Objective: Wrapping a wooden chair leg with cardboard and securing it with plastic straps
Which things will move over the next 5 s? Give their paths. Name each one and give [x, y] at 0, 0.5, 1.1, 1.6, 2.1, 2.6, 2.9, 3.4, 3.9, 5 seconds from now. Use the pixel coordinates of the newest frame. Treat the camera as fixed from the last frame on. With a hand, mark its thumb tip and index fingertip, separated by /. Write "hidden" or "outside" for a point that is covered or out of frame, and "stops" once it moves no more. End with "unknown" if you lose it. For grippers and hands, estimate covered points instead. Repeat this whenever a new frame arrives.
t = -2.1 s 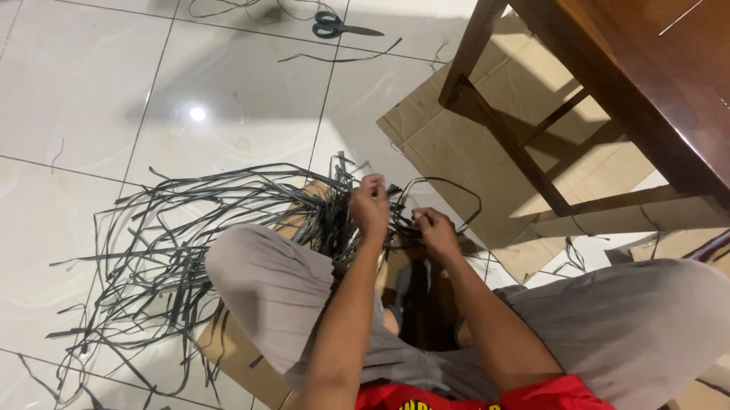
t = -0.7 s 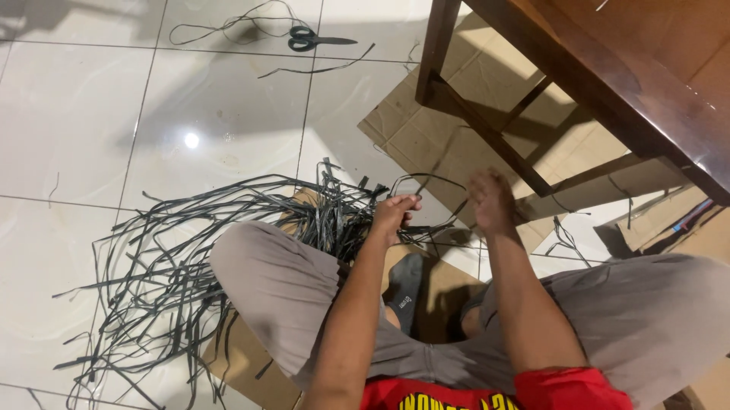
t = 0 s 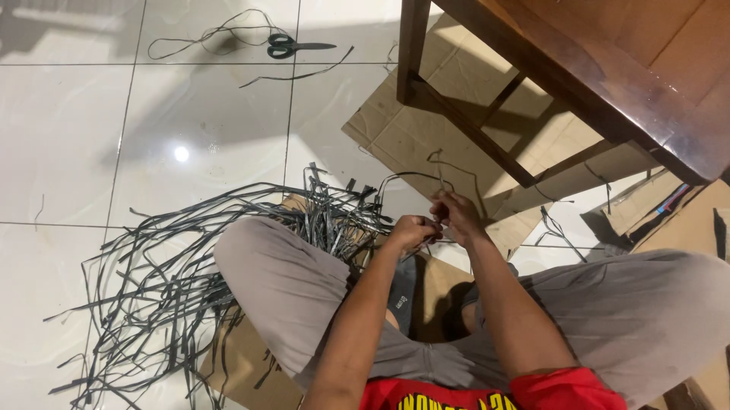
black plastic strap: [439, 194] [432, 211] [487, 209] [539, 205] [535, 197] [517, 197] [516, 199] [519, 200] [531, 196] [506, 206]
left hand: [435, 232]/[435, 231] [421, 191]/[424, 191] [473, 200]/[470, 198] [511, 190]/[514, 180] [525, 193]/[534, 179] [515, 186]/[510, 184] [513, 189]/[506, 193] [519, 196]/[511, 189] [538, 180]/[523, 188] [501, 224]/[499, 219]
right hand: [439, 191]/[435, 195] [440, 208]/[437, 211] [498, 219]/[491, 216] [570, 219]/[567, 214] [538, 198]/[536, 201] [524, 205]/[522, 217] [520, 201]/[521, 213] [526, 206]/[523, 212] [533, 199]/[529, 199] [511, 209]/[509, 211]

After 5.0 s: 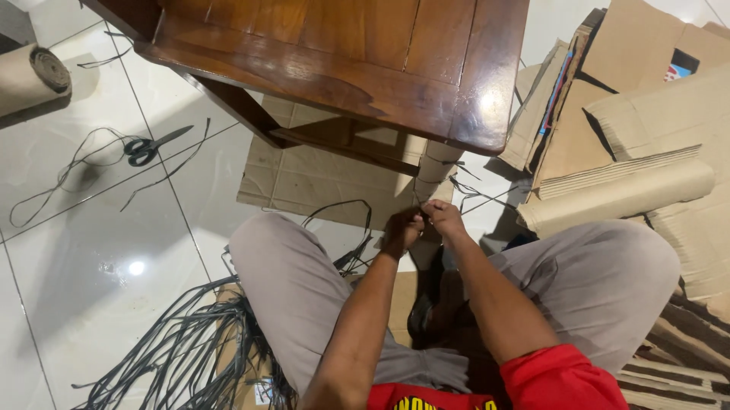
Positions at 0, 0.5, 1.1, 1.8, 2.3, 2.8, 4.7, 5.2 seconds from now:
left hand: [423, 222]/[420, 215] [423, 214]/[422, 208] [423, 202]/[415, 211] [407, 192]/[410, 202] [417, 196]/[415, 200] [418, 204]/[419, 198] [415, 205]/[416, 199] [423, 195]/[426, 197]
right hand: [423, 206]/[422, 207] [419, 206]/[421, 206] [424, 213]/[419, 202] [422, 207]/[421, 206] [424, 201]/[420, 203] [424, 205]/[420, 205] [437, 192]/[433, 192] [438, 194]/[434, 190]

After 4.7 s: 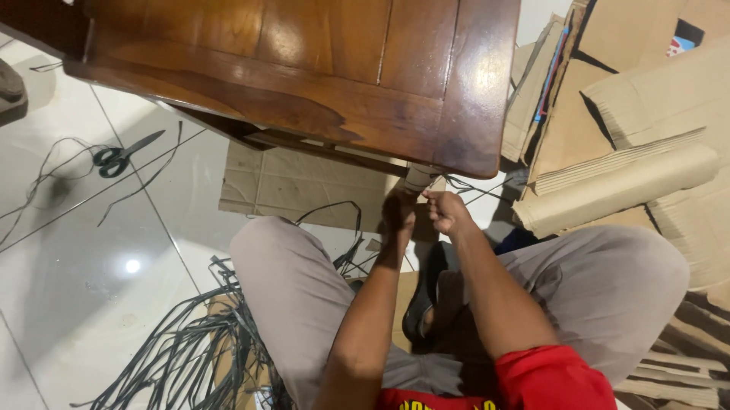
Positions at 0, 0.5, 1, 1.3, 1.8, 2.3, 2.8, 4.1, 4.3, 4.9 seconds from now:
left hand: [409, 207]/[409, 200] [417, 196]/[419, 197] [400, 188]/[406, 193] [390, 188]/[404, 192] [410, 194]/[408, 200] [415, 194]/[413, 203] [412, 196]/[410, 200] [414, 206]/[400, 203] [416, 207]/[406, 200] [416, 199]/[412, 201]
right hand: [430, 195]/[426, 194] [430, 196]/[427, 192] [421, 206]/[422, 200] [421, 203]/[421, 200] [418, 206]/[417, 204] [421, 201]/[425, 198] [421, 203]/[418, 198] [444, 200]/[446, 203] [446, 204]/[448, 207] [440, 201]/[446, 198]

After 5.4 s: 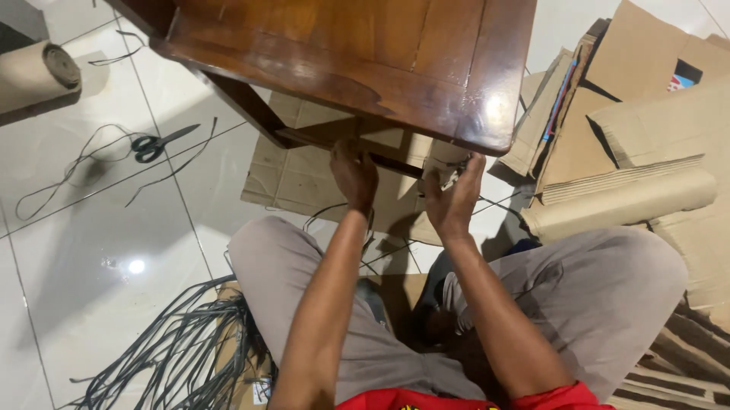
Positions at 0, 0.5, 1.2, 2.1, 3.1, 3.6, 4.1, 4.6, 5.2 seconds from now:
wooden chair: [354, 59] [357, 60] [358, 48] [339, 66] [320, 130] stops
left hand: [362, 152]/[355, 144] [364, 177]/[367, 150] [276, 116]/[239, 108] [278, 157]/[260, 147] [293, 213]/[288, 211] [302, 258]/[300, 254] [325, 257]/[321, 250] [278, 308]/[265, 302] [250, 298]/[243, 296]
right hand: [432, 170]/[470, 136] [442, 156]/[468, 139] [459, 128]/[495, 104] [471, 123]/[491, 97] [375, 218]/[374, 208] [364, 244]/[362, 233] [382, 244]/[379, 235] [341, 269]/[339, 258] [340, 275]/[335, 265]

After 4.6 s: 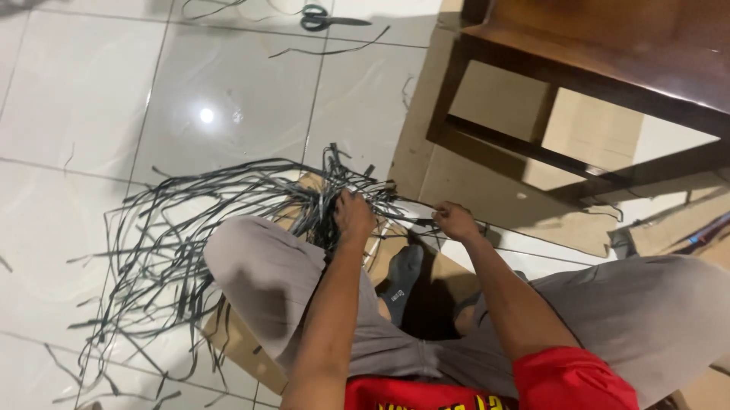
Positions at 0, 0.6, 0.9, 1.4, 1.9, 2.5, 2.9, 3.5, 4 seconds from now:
black plastic strap: [356, 196] [350, 188] [392, 183] [398, 188] [417, 186] [460, 187] [483, 188] [526, 209] [578, 220]
left hand: [370, 212]/[360, 201] [357, 189]/[351, 185] [378, 174]/[370, 173] [396, 179]/[392, 179] [420, 180]/[415, 180] [463, 192]/[460, 193] [483, 197]/[483, 196] [523, 214]/[518, 217] [571, 237]/[566, 242]
right hand: [438, 217]/[437, 209] [431, 222]/[428, 213] [423, 204]/[421, 201] [412, 206]/[412, 207] [425, 205]/[427, 202] [461, 203]/[458, 205] [480, 208]/[475, 210] [512, 234]/[510, 233] [612, 246]/[615, 243]

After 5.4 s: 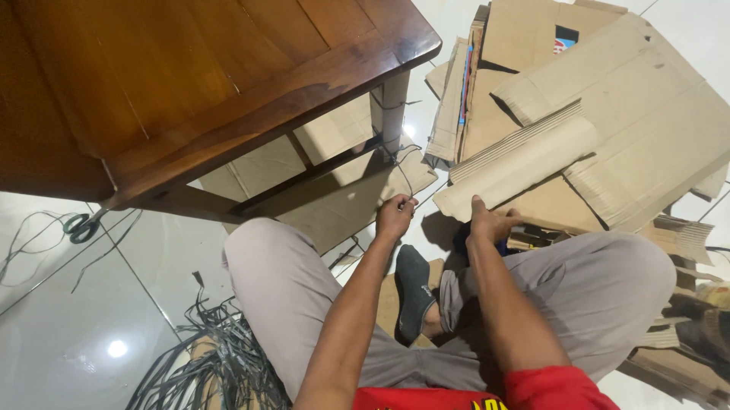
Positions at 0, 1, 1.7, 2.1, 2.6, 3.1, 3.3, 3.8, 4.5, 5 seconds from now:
wooden chair: [217, 97] [217, 97] [217, 97] [217, 97] [217, 97] [217, 97] [217, 97] [217, 97] [204, 82] [161, 96]
black plastic strap: [407, 188] [405, 193] [392, 229] [323, 246] stops
rolled cardboard piece: [519, 170] [564, 192] [553, 190] stops
creased cardboard piece: [513, 142] [513, 142] [441, 108] [391, 174] [328, 210] [311, 174] [308, 174] [298, 182] [307, 179] [291, 183]
left hand: [412, 203]/[415, 204] [407, 211]/[410, 214] [367, 246]/[368, 242] [345, 208]/[328, 173] [321, 214]/[316, 195] [299, 193]/[291, 164] [305, 194]/[295, 163] [273, 191]/[270, 192] [271, 196]/[271, 197] [258, 207]/[259, 209]
right hand: [476, 195]/[511, 209] [511, 195]/[537, 188] [440, 175]/[448, 163] [380, 232]/[377, 225] [388, 208]/[377, 191] [360, 158]/[355, 131] [347, 174]/[334, 145] [335, 171]/[319, 152] [384, 136]/[399, 118] [360, 145]/[372, 116]

